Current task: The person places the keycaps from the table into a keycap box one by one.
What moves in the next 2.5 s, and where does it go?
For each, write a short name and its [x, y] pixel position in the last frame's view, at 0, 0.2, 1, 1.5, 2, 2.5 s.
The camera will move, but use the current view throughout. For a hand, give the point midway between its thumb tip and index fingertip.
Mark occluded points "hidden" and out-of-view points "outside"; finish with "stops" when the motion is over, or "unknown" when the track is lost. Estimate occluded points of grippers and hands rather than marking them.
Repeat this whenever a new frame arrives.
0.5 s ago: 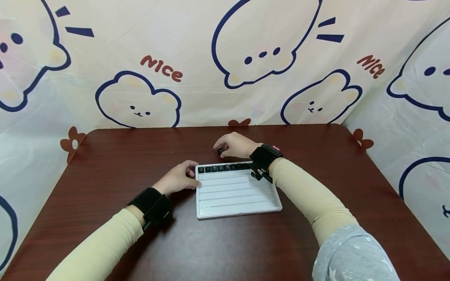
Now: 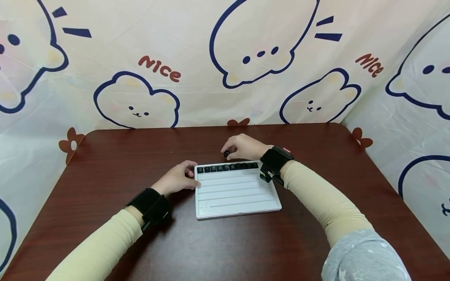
black keycap: [226, 154] [230, 154] [252, 157] [262, 160] [262, 164] [261, 164]
right hand: [232, 156] [236, 156] [258, 158] [269, 162] [267, 167] [267, 167]

